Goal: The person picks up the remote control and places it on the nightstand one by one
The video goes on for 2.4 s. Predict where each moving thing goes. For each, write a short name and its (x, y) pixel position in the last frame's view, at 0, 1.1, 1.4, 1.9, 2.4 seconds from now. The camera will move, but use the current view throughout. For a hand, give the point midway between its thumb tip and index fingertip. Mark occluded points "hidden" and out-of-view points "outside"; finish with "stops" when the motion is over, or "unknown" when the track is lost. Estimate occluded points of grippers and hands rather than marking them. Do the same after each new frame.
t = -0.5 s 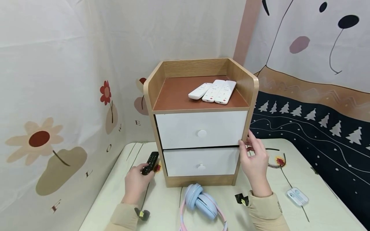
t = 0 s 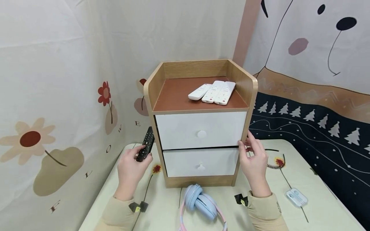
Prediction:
black remote control: (146, 144) (148, 91) (172, 91) (184, 90) (186, 90)
left hand: (141, 151) (141, 107) (162, 104) (176, 101) (179, 99)

